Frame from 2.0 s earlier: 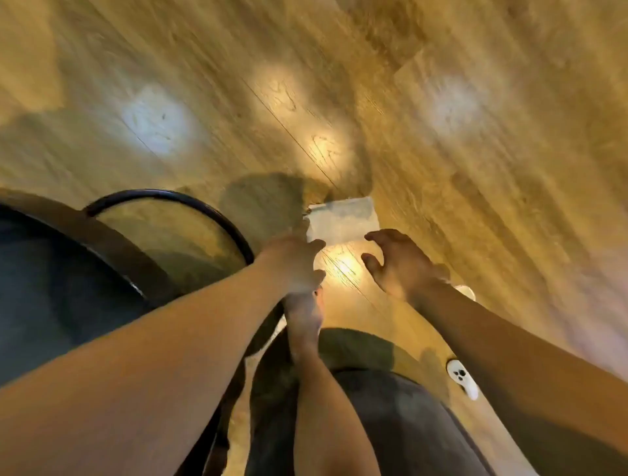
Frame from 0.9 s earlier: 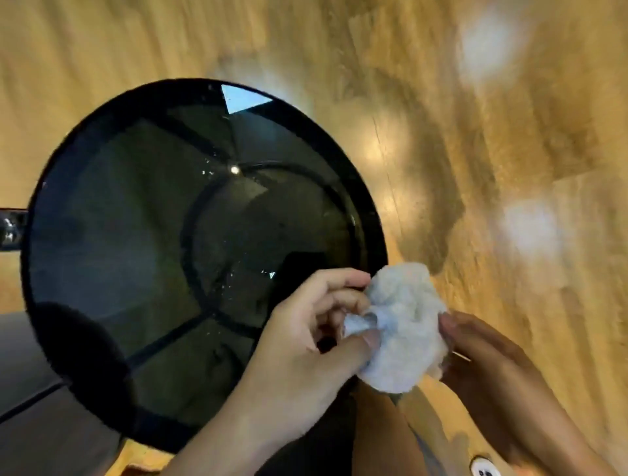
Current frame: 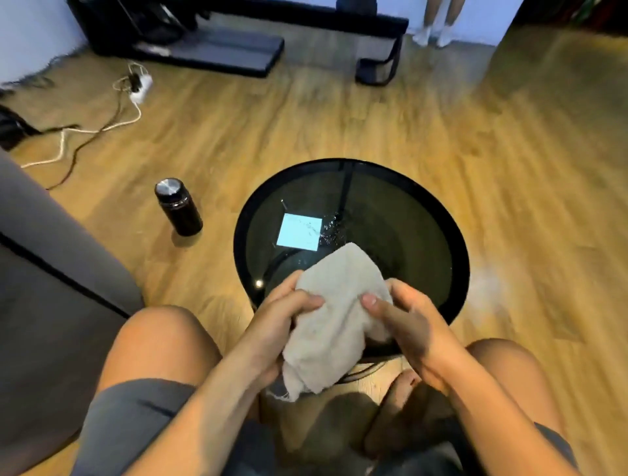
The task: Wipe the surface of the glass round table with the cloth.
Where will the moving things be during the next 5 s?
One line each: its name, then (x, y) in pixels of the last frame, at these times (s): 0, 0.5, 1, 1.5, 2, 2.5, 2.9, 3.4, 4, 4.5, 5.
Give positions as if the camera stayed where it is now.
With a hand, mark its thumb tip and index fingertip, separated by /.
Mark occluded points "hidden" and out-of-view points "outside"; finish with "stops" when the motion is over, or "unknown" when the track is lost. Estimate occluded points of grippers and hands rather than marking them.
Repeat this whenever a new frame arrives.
white cloth: (332, 319) (366, 382) (327, 313) (333, 307) (347, 311) (352, 302) (377, 274) (382, 294) (394, 284) (408, 302) (419, 259)
left hand: (326, 308)/(331, 292) (348, 370)/(359, 334) (342, 303)/(336, 268) (366, 321)/(355, 283) (387, 284)/(376, 256) (367, 309)/(366, 284) (405, 270)/(400, 251) (395, 311)/(398, 291) (425, 287)/(426, 273) (426, 325)/(434, 313) (448, 267)/(459, 253)
right hand: (359, 300)/(363, 304) (389, 355)/(393, 347) (366, 291)/(365, 281) (450, 230)/(454, 239) (466, 226)/(464, 229) (481, 210)/(463, 229) (459, 236)/(462, 240) (476, 236)/(464, 238) (473, 253)/(455, 264) (474, 253)/(457, 256) (474, 251)/(456, 254)

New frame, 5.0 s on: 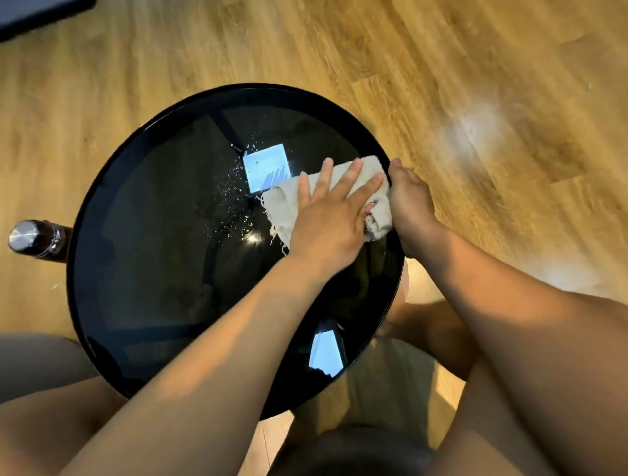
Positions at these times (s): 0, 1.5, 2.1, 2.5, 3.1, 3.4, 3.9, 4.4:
white cloth: (329, 201) (332, 243) (294, 249) (328, 267) (299, 116) (303, 167) (276, 334) (318, 189)
left hand: (364, 202)/(376, 170) (351, 290)/(348, 233) (323, 265)/(288, 237) (267, 343)/(257, 299) (268, 341)/(256, 301) (264, 340)/(256, 300) (218, 376)/(210, 324) (231, 371)/(210, 315)
right hand: (393, 158)/(375, 172) (360, 99)/(368, 123) (301, 220)/(298, 217) (310, 270)/(326, 221) (293, 126)/(280, 104) (294, 189)/(294, 170) (287, 347)/(269, 320) (309, 189)/(312, 175)

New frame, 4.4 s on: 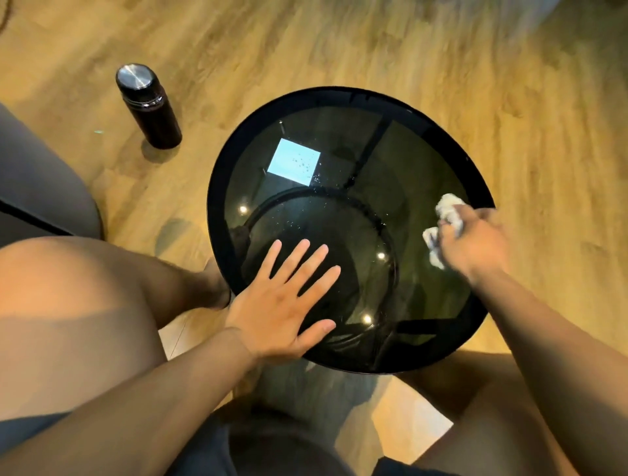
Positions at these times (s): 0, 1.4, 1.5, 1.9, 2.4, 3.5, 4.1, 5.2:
white cloth: (447, 229) (324, 301) (319, 330) (477, 283) (380, 307) (470, 214) (350, 309) (443, 259)
left hand: (329, 317)/(330, 264) (324, 303)/(321, 259) (319, 296)/(315, 256) (321, 293)/(311, 249) (311, 277)/(304, 244) (314, 286)/(311, 264) (310, 281)/(302, 285) (310, 280)/(310, 260)
right hand: (446, 225)/(445, 216) (307, 311)/(310, 290) (313, 344)/(311, 311) (459, 279)/(468, 260) (375, 312)/(371, 289) (463, 200)/(469, 193) (352, 309)/(344, 286) (439, 256)/(434, 239)

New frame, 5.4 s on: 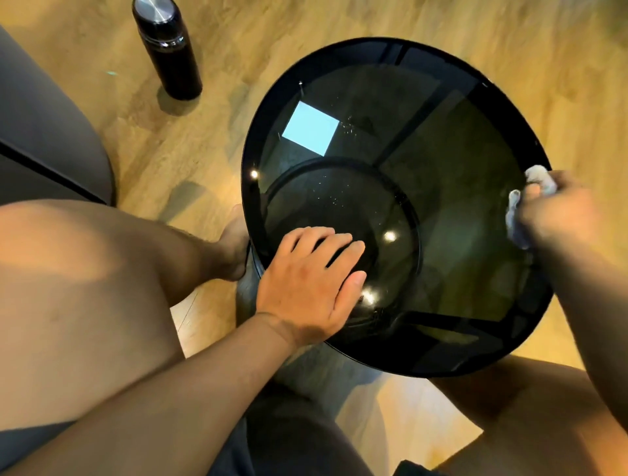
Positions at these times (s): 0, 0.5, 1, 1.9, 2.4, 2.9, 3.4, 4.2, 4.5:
white cloth: (528, 203) (381, 330) (464, 285) (366, 352) (511, 261) (358, 317) (336, 280) (278, 295) (450, 266)
left hand: (353, 269)/(351, 242) (357, 267)/(350, 237) (357, 269)/(347, 241) (318, 235)/(306, 199) (316, 230)/(302, 198) (309, 224)/(298, 198) (306, 220)/(298, 197) (275, 197)/(284, 178) (311, 223)/(305, 187)
right hand: (528, 188)/(536, 185) (398, 347)/(389, 315) (461, 290)/(469, 275) (336, 369)/(341, 334) (512, 241)/(518, 228) (366, 309)/(361, 284) (327, 283)/(332, 266) (263, 302)/(268, 289) (463, 250)/(461, 232)

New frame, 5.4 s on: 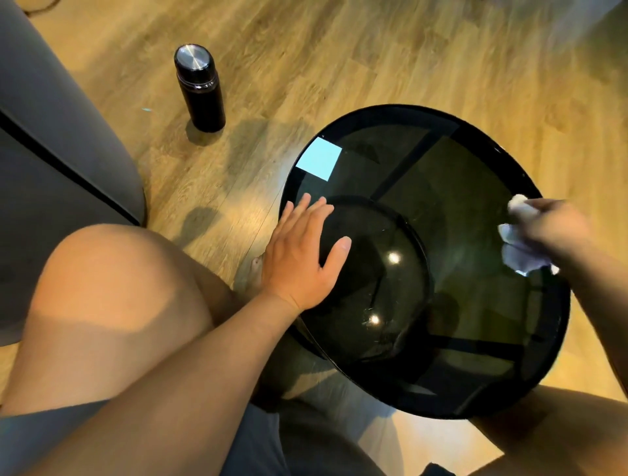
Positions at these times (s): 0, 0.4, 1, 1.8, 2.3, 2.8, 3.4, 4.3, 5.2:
white cloth: (523, 238) (353, 304) (520, 229) (531, 232) (363, 271) (532, 247) (336, 304) (325, 283) (331, 212)
left hand: (341, 234)/(330, 206) (340, 234)/(332, 210) (339, 232)/(329, 210) (337, 231)/(327, 210) (336, 231)/(327, 212) (334, 231)/(326, 210) (334, 228)/(329, 208) (325, 228)/(325, 206) (327, 223)/(308, 193)
right hand: (514, 203)/(521, 213) (340, 309)/(331, 285) (517, 208)/(523, 205) (533, 216)/(533, 207) (350, 290)/(349, 275) (530, 231)/(537, 228) (319, 313)/(317, 295) (314, 258)/(317, 249) (329, 169)/(325, 184)

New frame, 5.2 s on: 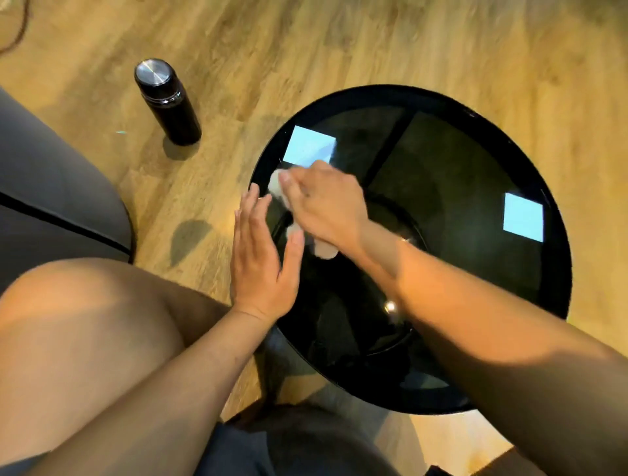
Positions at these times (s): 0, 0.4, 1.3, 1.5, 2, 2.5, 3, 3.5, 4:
white cloth: (300, 216) (443, 238) (350, 257) (437, 284) (323, 220) (456, 197) (300, 266) (465, 163) (319, 263)
left hand: (291, 230)/(270, 200) (304, 237)/(280, 204) (298, 238)/(278, 226) (301, 236)/(281, 211) (299, 232)/(275, 201) (301, 212)/(285, 190) (284, 213)/(274, 187) (291, 212)/(279, 187) (293, 212)/(280, 187)
right hand: (288, 172)/(290, 186) (439, 214)/(434, 210) (348, 247)/(339, 247) (437, 259)/(424, 253) (316, 188)/(326, 199) (462, 160)/(460, 162) (266, 247)/(265, 246) (456, 133)/(464, 131) (290, 249)/(289, 239)

